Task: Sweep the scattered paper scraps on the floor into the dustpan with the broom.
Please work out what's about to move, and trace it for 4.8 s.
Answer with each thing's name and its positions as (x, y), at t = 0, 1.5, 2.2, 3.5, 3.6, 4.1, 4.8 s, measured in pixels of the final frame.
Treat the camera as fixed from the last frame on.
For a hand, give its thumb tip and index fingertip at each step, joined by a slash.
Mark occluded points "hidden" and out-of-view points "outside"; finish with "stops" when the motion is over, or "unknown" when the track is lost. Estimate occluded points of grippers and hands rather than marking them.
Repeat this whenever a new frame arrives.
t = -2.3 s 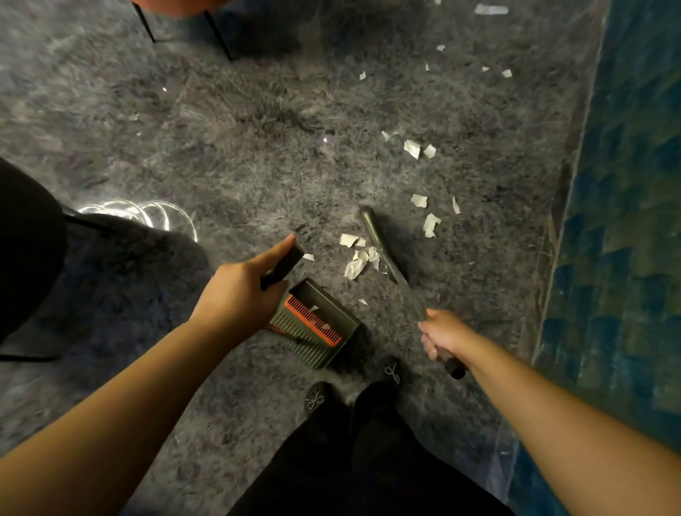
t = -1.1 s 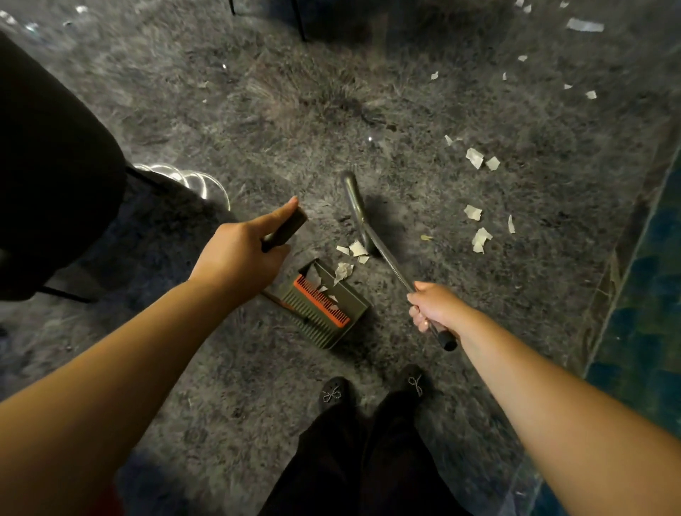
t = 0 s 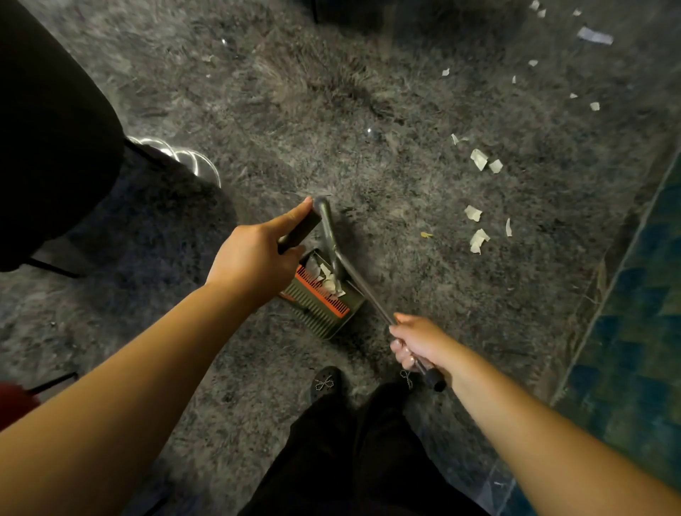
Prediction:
long-handled broom: (347, 266) (623, 216) (545, 157) (591, 126) (598, 116) (625, 70) (556, 52)
green dustpan with orange comb: (321, 295) (559, 158) (558, 104) (555, 83) (554, 74) (577, 28) outside
jagged paper scrap: (479, 240) (479, 240) (450, 220) hidden hidden hidden hidden
folded paper scrap: (479, 159) (479, 159) (479, 159) (479, 159) (479, 159) (479, 159) (451, 156)
left hand: (299, 243)/(305, 189) (542, 107)/(583, 54) (567, 60)/(613, 24) (569, 17)/outside outside outside outside
right hand: (393, 332)/(388, 323) (627, 264)/(622, 263) (555, 221)/(542, 215) (587, 186)/(585, 177) (598, 175)/(588, 169) (641, 121)/(623, 122) (581, 97)/(566, 96)

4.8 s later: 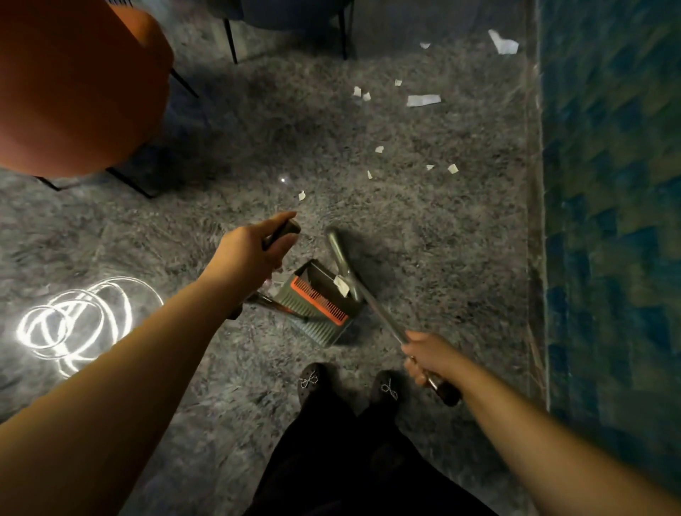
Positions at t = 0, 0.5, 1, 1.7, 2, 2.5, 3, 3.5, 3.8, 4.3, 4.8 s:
long-handled broom: (362, 290) (351, 250) (324, 253) (309, 239) (298, 279) (302, 205) (278, 133) (356, 84) (382, 47) (395, 54) outside
green dustpan with orange comb: (318, 303) (287, 290) (272, 283) (263, 283) (260, 284) (250, 255) (247, 150) (298, 68) (316, 32) (331, 6) outside
folded paper scrap: (342, 285) (313, 283) (311, 283) (303, 283) (302, 282) hidden hidden hidden hidden hidden hidden
left hand: (290, 234)/(290, 207) (258, 225)/(260, 198) (251, 230)/(247, 238) (247, 230)/(253, 205) (246, 229)/(252, 206) (210, 194)/(210, 173) (215, 122)/(215, 104) (269, 47)/(267, 32) (286, 8)/outside outside outside
right hand: (406, 352)/(393, 339) (399, 319)/(389, 301) (364, 316)/(358, 311) (345, 295)/(338, 290) (338, 343)/(333, 322) (348, 264)/(339, 255) (323, 170)/(319, 161) (394, 118)/(386, 118) (412, 89)/(405, 83) (420, 92)/(413, 91) (453, 29)/(445, 26)

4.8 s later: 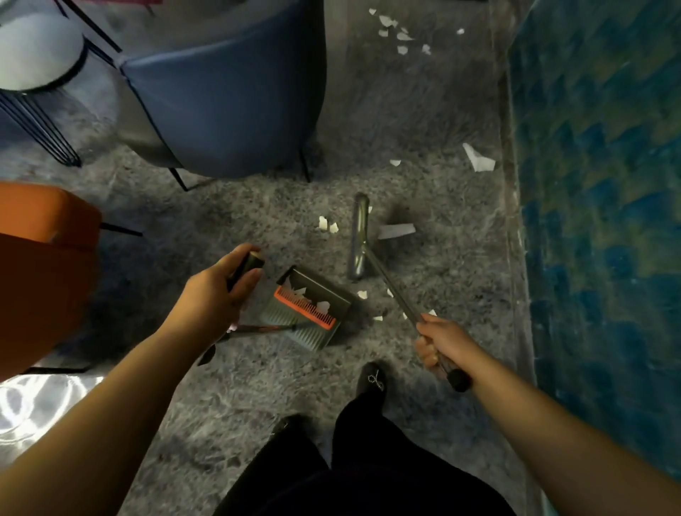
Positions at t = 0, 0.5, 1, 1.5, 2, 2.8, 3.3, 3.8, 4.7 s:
long-handled broom: (376, 265) (305, 207) (334, 221) (388, 236) (370, 270) (419, 240) (431, 272) (444, 318) (443, 263)
green dustpan with orange comb: (306, 309) (268, 252) (246, 220) (290, 225) (285, 247) (333, 225) (354, 244) (343, 257) (351, 237)
left hand: (256, 270)/(254, 243) (212, 227)/(218, 205) (221, 203)/(227, 177) (261, 191)/(272, 172) (258, 191)/(275, 177) (308, 185)/(325, 168) (331, 194)/(348, 180) (330, 208)/(351, 195) (328, 200)/(347, 183)
right hand: (417, 328)/(407, 319) (337, 252)/(332, 244) (363, 270)/(358, 266) (411, 294)/(407, 287) (395, 338)/(391, 327) (438, 297)/(436, 292) (443, 345)/(442, 333) (427, 373)/(421, 366) (430, 328)/(427, 317)

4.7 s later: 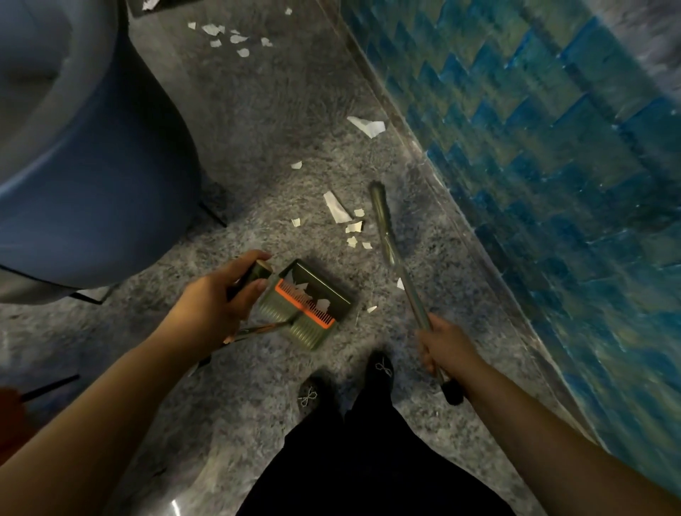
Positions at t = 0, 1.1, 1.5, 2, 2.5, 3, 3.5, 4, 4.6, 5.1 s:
long-handled broom: (398, 266) (399, 270) (383, 309) (368, 234) (368, 271) (341, 198) (340, 107) (336, 122) (283, 136) (268, 148)
green dustpan with orange comb: (305, 305) (295, 323) (292, 309) (303, 281) (290, 288) (256, 248) (278, 148) (246, 119) (180, 111) (167, 112)
long white paper strip: (336, 207) (336, 207) (336, 207) (336, 207) (336, 207) (321, 187) (304, 152) (296, 151) stops
left hand: (262, 281)/(271, 256) (251, 301)/(264, 279) (251, 289)/(264, 267) (255, 263)/(265, 240) (235, 272)/(241, 243) (214, 240)/(215, 212) (218, 143)/(214, 120) (181, 121)/(179, 90) (112, 117)/(104, 74) (122, 109)/(115, 71)
right hand: (419, 332)/(411, 324) (398, 344)/(396, 329) (378, 376)/(380, 370) (378, 298)/(381, 290) (379, 322)/(386, 318) (361, 231)/(365, 225) (370, 140)/(372, 133) (356, 142)/(358, 132) (339, 157)/(334, 150) (320, 155)/(321, 161)

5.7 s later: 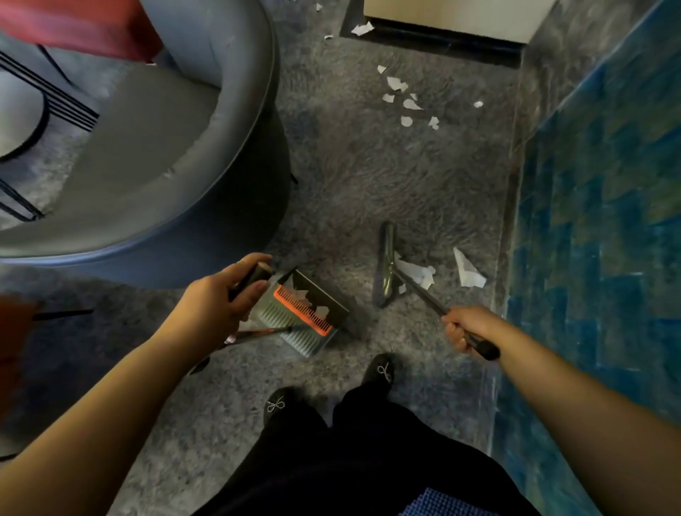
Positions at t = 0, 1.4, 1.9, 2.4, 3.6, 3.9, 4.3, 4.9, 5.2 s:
long-handled broom: (402, 277) (556, 235) (524, 238) (496, 224) (470, 211) (494, 189) (480, 184) (469, 190) (482, 190)
green dustpan with orange comb: (302, 312) (474, 205) (489, 199) (480, 204) (466, 187) (457, 179) (450, 172) (448, 177) (446, 183)
long white paper strip: (415, 272) (415, 272) (503, 214) hidden hidden hidden hidden hidden hidden
large tapered paper scrap: (468, 270) (468, 270) (446, 263) hidden (397, 250) (393, 240) stops
left hand: (262, 283)/(271, 256) (489, 161)/(504, 149) (494, 154)/(508, 142) (485, 167)/(499, 153) (472, 140)/(481, 128) (450, 130)/(459, 117) (448, 133)/(456, 118) (450, 138)/(459, 123) (448, 144)/(456, 129)
right hand: (446, 324)/(445, 322) (562, 296)/(555, 291) (538, 295)/(533, 287) (526, 276)/(512, 269) (492, 263)/(485, 253) (513, 249)/(511, 239) (490, 234)/(484, 224) (485, 249)/(478, 237) (487, 241)/(486, 232)

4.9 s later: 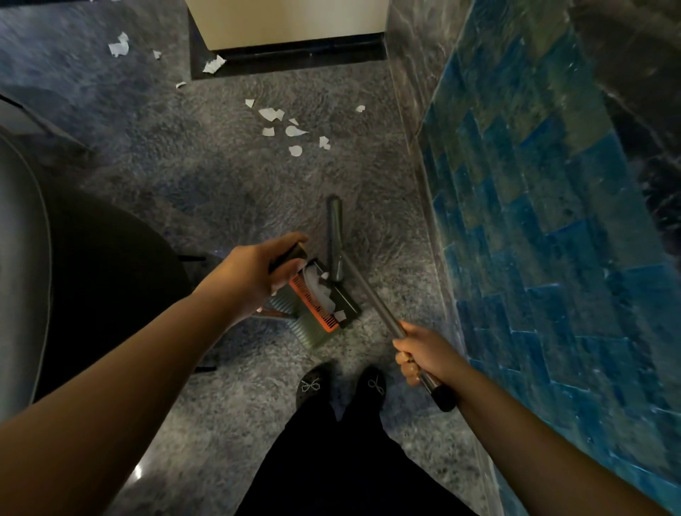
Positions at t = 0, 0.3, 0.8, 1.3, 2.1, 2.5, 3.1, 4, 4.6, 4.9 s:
long-handled broom: (356, 277) (371, 268) (364, 278) (364, 280) (352, 300) (372, 274) (366, 167) (353, 9) outside outside
green dustpan with orange comb: (315, 304) (315, 311) (311, 318) (310, 314) (311, 317) (308, 315) (271, 179) (251, 29) outside outside
large tapered paper scrap: (318, 288) (318, 295) (313, 303) (313, 300) (313, 306) (309, 303) (266, 158) outside outside outside
left hand: (298, 260)/(306, 232) (299, 268)/(304, 239) (302, 269)/(305, 239) (302, 266)/(306, 238) (306, 270)/(311, 239) (264, 271)/(267, 242) (199, 135)/(192, 104) outside outside outside
right hand: (395, 344)/(383, 330) (395, 325)/(391, 317) (411, 338)/(403, 325) (399, 331)/(390, 315) (388, 364)/(377, 352) (414, 351)/(407, 327) (411, 233)/(410, 220) (385, 43)/(386, 48) (371, 14)/outside (369, 7)/outside

